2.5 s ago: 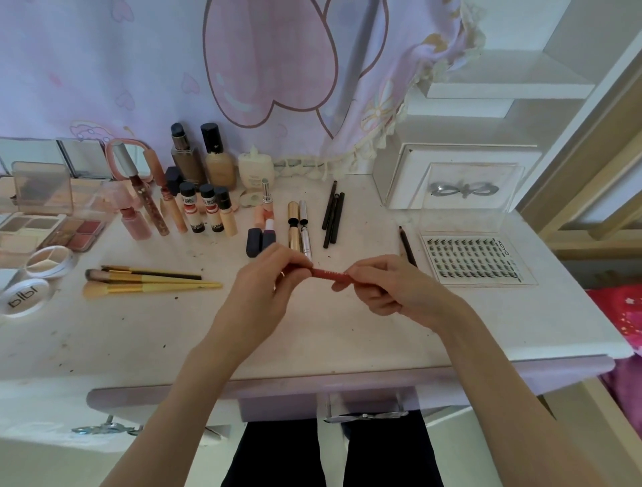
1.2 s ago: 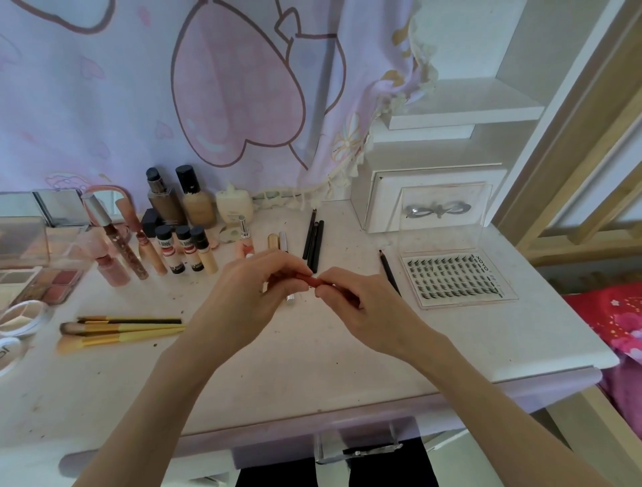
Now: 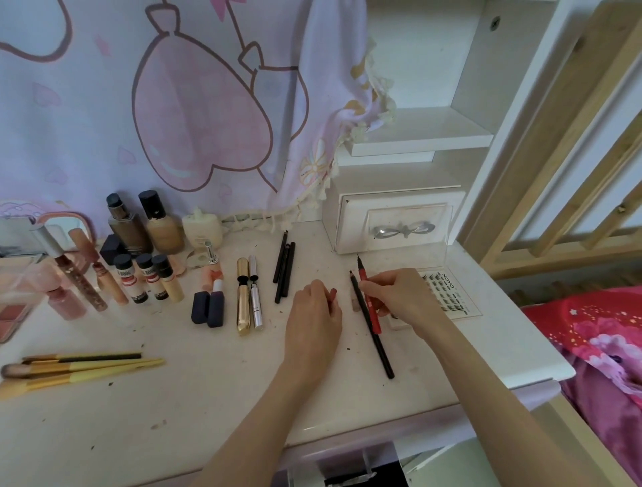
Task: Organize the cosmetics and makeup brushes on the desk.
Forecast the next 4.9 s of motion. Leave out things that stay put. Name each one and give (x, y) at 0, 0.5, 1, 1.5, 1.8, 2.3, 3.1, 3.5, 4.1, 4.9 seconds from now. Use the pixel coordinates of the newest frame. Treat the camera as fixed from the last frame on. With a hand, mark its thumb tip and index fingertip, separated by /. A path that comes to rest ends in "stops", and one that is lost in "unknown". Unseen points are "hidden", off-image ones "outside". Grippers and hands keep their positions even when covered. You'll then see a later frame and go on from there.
red makeup pencil: (368, 296) (342, 304) (345, 311) stops
thick black eyeliner pen: (289, 269) (289, 269) (289, 269) (289, 269) (289, 269) (292, 273) (321, 298) (326, 298) (322, 298) (347, 287)
black eyeliner pen cap: hidden hidden hidden hidden hidden hidden (294, 323) (299, 320) (298, 279) (312, 295)
left hand: (334, 290)/(327, 303) (331, 297)/(326, 303) (329, 306)/(339, 296) (323, 317)/(329, 296) (321, 337)/(323, 298) (320, 336)/(322, 300) (312, 321)/(308, 319) (304, 319)/(304, 329) (304, 269)/(306, 268) (304, 287)/(297, 296)
right hand: (359, 282)/(357, 287) (339, 281)/(343, 282) (355, 306)/(334, 286) (347, 294)/(336, 272) (300, 257)/(304, 261) (294, 263)/(299, 265) (318, 298)/(314, 301) (323, 285)/(314, 302) (315, 295)/(309, 305) (336, 283)/(347, 300)

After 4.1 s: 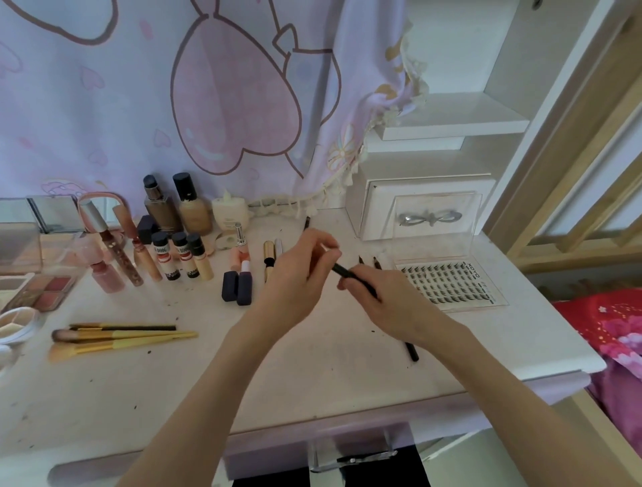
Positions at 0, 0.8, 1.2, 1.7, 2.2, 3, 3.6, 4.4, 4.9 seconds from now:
thick black eyeliner pen: (353, 277) (378, 267) (361, 277) (359, 291) stops
black eyeliner pen cap: (328, 260) (339, 276) (338, 277) (346, 280) (351, 283) stops
slim black makeup pencil: (306, 256) (306, 256) (306, 256) (306, 256) (306, 256) (325, 263) (328, 261) (337, 240) (355, 230)
left hand: (334, 250)/(336, 249) (331, 270)/(324, 278) (337, 276)/(335, 283) (344, 290)/(346, 276) (341, 306)/(343, 282) (336, 310)/(340, 292) (337, 308)/(341, 293) (320, 263)/(321, 269) (310, 260)/(320, 286)
right hand: (343, 276)/(337, 286) (362, 267)/(374, 283) (345, 272)/(363, 268) (361, 269)/(351, 260) (337, 243)/(330, 242) (327, 253)/(330, 249) (329, 254)/(330, 250) (333, 236)/(333, 238) (360, 221)/(352, 227)

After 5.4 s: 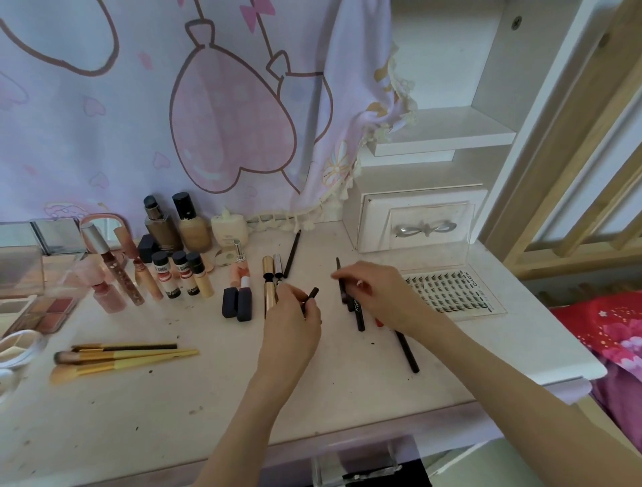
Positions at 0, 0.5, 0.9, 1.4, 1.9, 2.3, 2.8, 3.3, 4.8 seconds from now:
slim black makeup pencil: (342, 284) (343, 304) stops
slim black pencil cap: (311, 295) (328, 292) (342, 299) stops
slim black makeup pencil: (292, 254) (292, 254) (292, 254) (292, 254) (302, 255) (305, 259) (356, 242) (359, 241) (342, 301)
slim black pencil cap: hidden hidden hidden hidden hidden hidden (386, 216) (353, 216) (318, 298)
left hand: (307, 295)/(307, 297) (321, 285)/(314, 288) (335, 292)/(333, 284) (334, 308)/(333, 288) (335, 315)/(329, 286) (334, 316)/(330, 290) (331, 286)/(322, 268) (325, 266)/(322, 253) (315, 297)/(311, 305)
right hand: (345, 281)/(331, 273) (344, 303)/(331, 296) (354, 296)/(338, 288) (346, 270)/(333, 253) (308, 256)/(296, 250) (310, 253)/(305, 249) (359, 239)/(358, 237) (356, 241)/(343, 248) (334, 290)/(343, 296)

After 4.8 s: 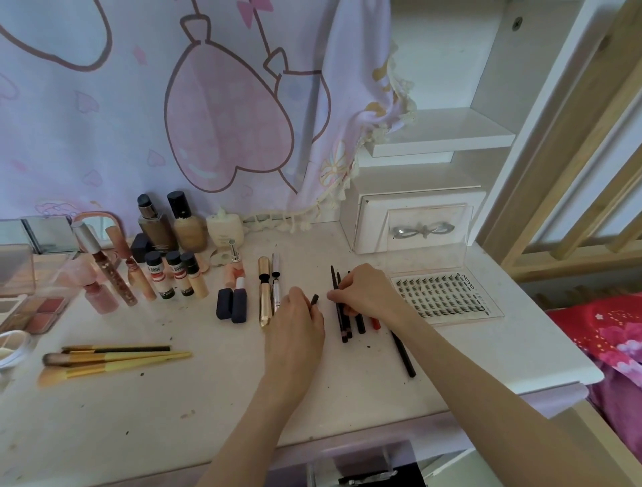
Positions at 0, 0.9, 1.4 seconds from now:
left hand: (311, 299)/(307, 307) (325, 316)/(327, 297) (333, 323)/(332, 291)
right hand: (331, 292)/(339, 298) (354, 305)/(346, 281) (350, 319)/(347, 284)

